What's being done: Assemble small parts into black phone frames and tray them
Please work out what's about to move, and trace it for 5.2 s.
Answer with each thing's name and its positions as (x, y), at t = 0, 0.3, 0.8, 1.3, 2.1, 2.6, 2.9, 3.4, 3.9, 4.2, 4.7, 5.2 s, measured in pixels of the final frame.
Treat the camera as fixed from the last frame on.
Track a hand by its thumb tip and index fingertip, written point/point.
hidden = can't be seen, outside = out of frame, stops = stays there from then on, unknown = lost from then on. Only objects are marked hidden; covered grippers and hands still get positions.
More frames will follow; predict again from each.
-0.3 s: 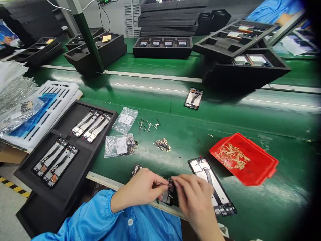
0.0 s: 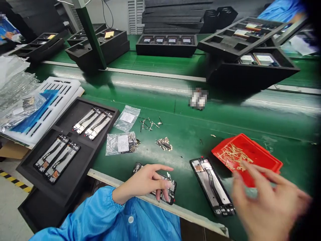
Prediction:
black phone frame with flex cable: (156, 185) (156, 185) (152, 181) (152, 180) (159, 184) (161, 185) (160, 185) (159, 179) (157, 177) (164, 168) (179, 99) (185, 102)
black phone frame with flex cable: (212, 185) (212, 185) (212, 185) (212, 185) (212, 185) (212, 185) (212, 185) (212, 185) (212, 185) (212, 185) (212, 187) (160, 177)
small thin flex strip: (170, 177) (170, 187) (164, 178) (163, 178) hidden hidden hidden hidden hidden hidden hidden hidden
left hand: (176, 186)/(175, 173) (171, 189)/(171, 173) (152, 195)/(154, 168) (151, 195)/(153, 169) (158, 200)/(157, 183) (161, 201)/(156, 183) (157, 203)/(150, 183) (157, 178)/(146, 182) (151, 175)/(145, 186) (148, 159)/(156, 157) (179, 102)/(175, 92) (178, 202)/(173, 172)

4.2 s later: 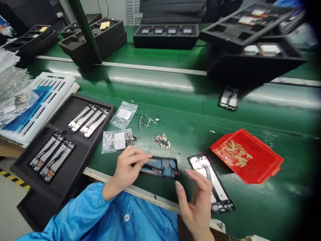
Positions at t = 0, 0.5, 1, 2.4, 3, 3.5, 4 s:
black phone frame with flex cable: (158, 167) (177, 93) (193, 104) stops
black phone frame with flex cable: (212, 183) (211, 183) (157, 174) (153, 183) stops
small thin flex strip: hidden hidden hidden (156, 168) (156, 160) (167, 176) (167, 179)
left hand: (145, 156)/(153, 155) (178, 96)/(174, 86) (175, 199)/(171, 169) (153, 174)/(163, 162) (157, 161)/(157, 163) (165, 181)/(170, 190) (170, 183)/(167, 172)
right hand: (179, 184)/(187, 172) (202, 193)/(224, 191) (183, 168)/(182, 170) (159, 172)/(156, 172) (266, 173)/(272, 170) (172, 181)/(167, 177) (207, 175)/(208, 165)

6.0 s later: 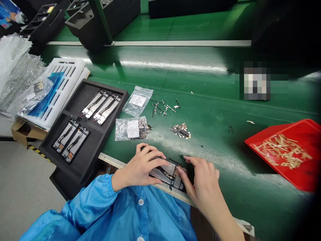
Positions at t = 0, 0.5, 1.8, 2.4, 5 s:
black phone frame with flex cable: (168, 173) (175, 179) (172, 171) (176, 177) (279, 61)
left hand: (167, 184)/(167, 166) (175, 190)/(177, 169) (167, 164)/(164, 167) (159, 168)/(163, 174) unknown
right hand: (180, 170)/(182, 160) (189, 172)/(186, 173) (189, 179)/(188, 180) (182, 184)/(180, 175) (184, 120)/(179, 127)

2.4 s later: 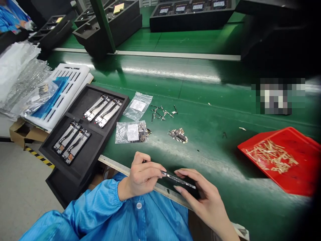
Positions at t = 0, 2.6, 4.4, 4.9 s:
black phone frame with flex cable: (173, 178) (261, 76) stops
black phone frame with flex cable: (76, 146) hidden (183, 120) (184, 122)
right hand: (178, 185)/(177, 177) (180, 124)/(176, 131) (209, 129)/(199, 120) (218, 130)/(201, 128)

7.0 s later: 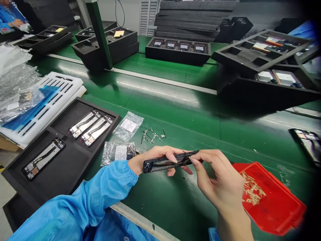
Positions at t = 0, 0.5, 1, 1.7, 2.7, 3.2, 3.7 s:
black phone frame with flex cable: (171, 161) (170, 157) (170, 158) (170, 164) (173, 168) stops
left hand: (173, 161)/(198, 163) (167, 153)/(201, 153) (169, 157)/(194, 152) (174, 165)/(200, 154) (177, 168)/(196, 163) (174, 168)/(191, 162) (171, 166)/(187, 161)
right hand: (197, 158)/(194, 162) (200, 155)/(204, 149) (189, 154)/(188, 151) (192, 154)/(190, 157) (194, 156)/(192, 159) (190, 155)/(190, 158) (190, 155)/(189, 158)

